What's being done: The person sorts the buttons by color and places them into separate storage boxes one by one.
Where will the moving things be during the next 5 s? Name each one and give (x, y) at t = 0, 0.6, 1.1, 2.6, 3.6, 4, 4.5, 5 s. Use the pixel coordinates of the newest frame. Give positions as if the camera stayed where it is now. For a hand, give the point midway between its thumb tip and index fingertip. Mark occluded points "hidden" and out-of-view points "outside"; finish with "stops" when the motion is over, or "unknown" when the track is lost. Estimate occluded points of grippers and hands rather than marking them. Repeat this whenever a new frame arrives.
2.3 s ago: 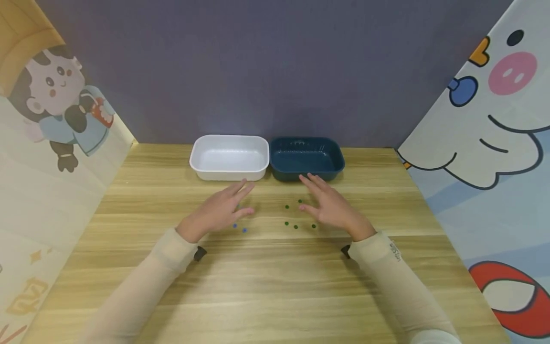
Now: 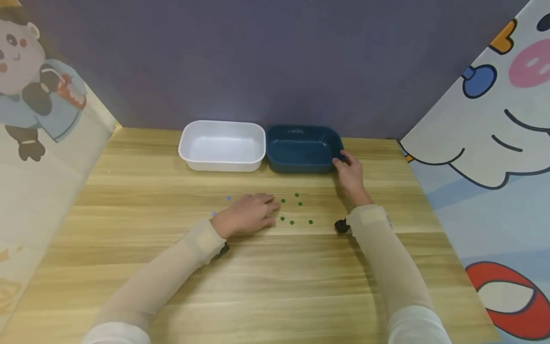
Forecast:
dark teal storage box: (305, 149) (305, 149) (306, 152) (310, 160) (311, 164) stops
small blue button: hidden hidden hidden hidden hidden (251, 200) (265, 195) (276, 187)
left hand: (280, 215) (275, 216) (261, 209) (246, 206) (246, 205) (250, 202) (267, 196) (277, 189)
right hand: (341, 153) (341, 154) (342, 156) (346, 166) stops

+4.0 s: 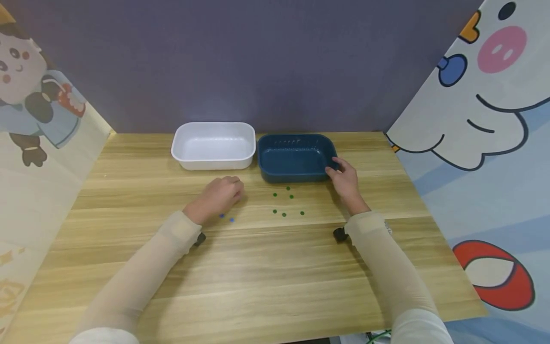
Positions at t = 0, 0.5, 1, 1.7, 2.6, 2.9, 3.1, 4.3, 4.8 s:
small blue button: (242, 194) (254, 188) (263, 180) (272, 170) (281, 153) stops
left hand: (241, 196) (257, 189) (266, 182) (275, 171) (277, 163) (276, 164) (275, 164) (252, 178) (243, 187)

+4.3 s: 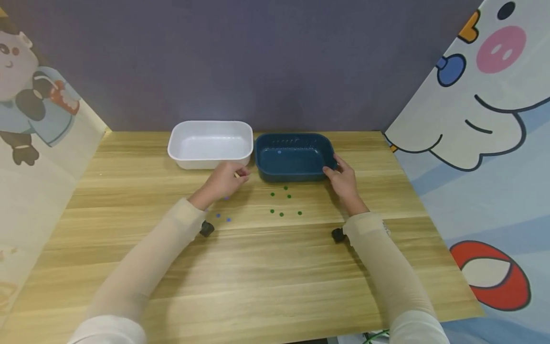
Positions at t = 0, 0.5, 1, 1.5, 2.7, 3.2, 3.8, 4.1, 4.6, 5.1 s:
small blue button: hidden hidden hidden hidden hidden (230, 196) (249, 171) (260, 163) (266, 159) (269, 156)
left hand: (249, 177) (241, 186) (235, 193) (231, 197) (226, 199) (230, 200) (252, 171) (262, 163) (268, 159) (271, 157)

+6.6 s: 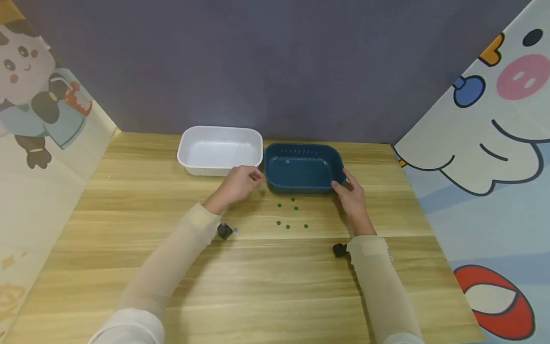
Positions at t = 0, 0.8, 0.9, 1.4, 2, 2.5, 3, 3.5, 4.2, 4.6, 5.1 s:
small blue button: hidden hidden hidden hidden hidden hidden hidden (243, 201) (255, 195) (260, 192) (267, 179)
left hand: (265, 181) (250, 194) (249, 195) (233, 200) (229, 202) (229, 203) (235, 199) (244, 199) (256, 195) (261, 193) (270, 180)

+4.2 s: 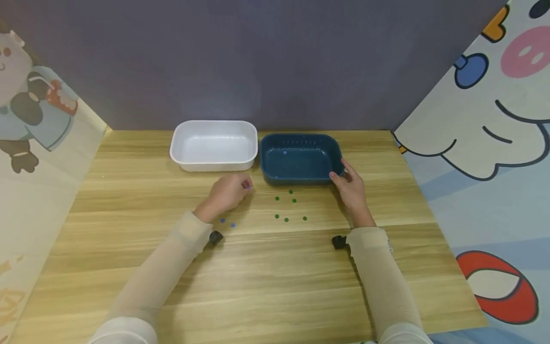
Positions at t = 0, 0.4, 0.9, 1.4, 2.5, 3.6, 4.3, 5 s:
small blue button: (251, 190) (256, 187) (262, 173) (272, 170) (272, 165) (275, 178) stops
left hand: (252, 190) (257, 188) (266, 174) (276, 171) (274, 165) (257, 181) (243, 196) (226, 218)

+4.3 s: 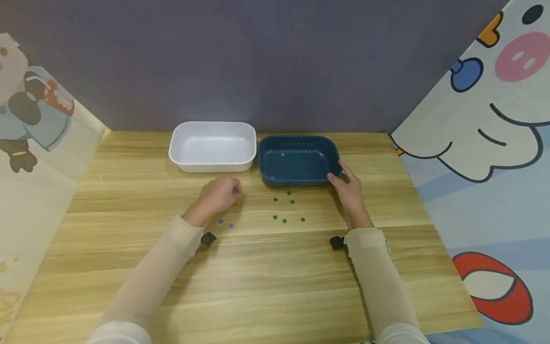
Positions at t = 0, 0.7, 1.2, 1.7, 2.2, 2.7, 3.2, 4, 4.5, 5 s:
small blue button: (221, 221) (221, 221) hidden hidden hidden (231, 201) (240, 197) (259, 184) (272, 179) hidden
left hand: (241, 194) (223, 216) (217, 220) (221, 218) (228, 208) (233, 205) (244, 202) (261, 184) (269, 179) (278, 166)

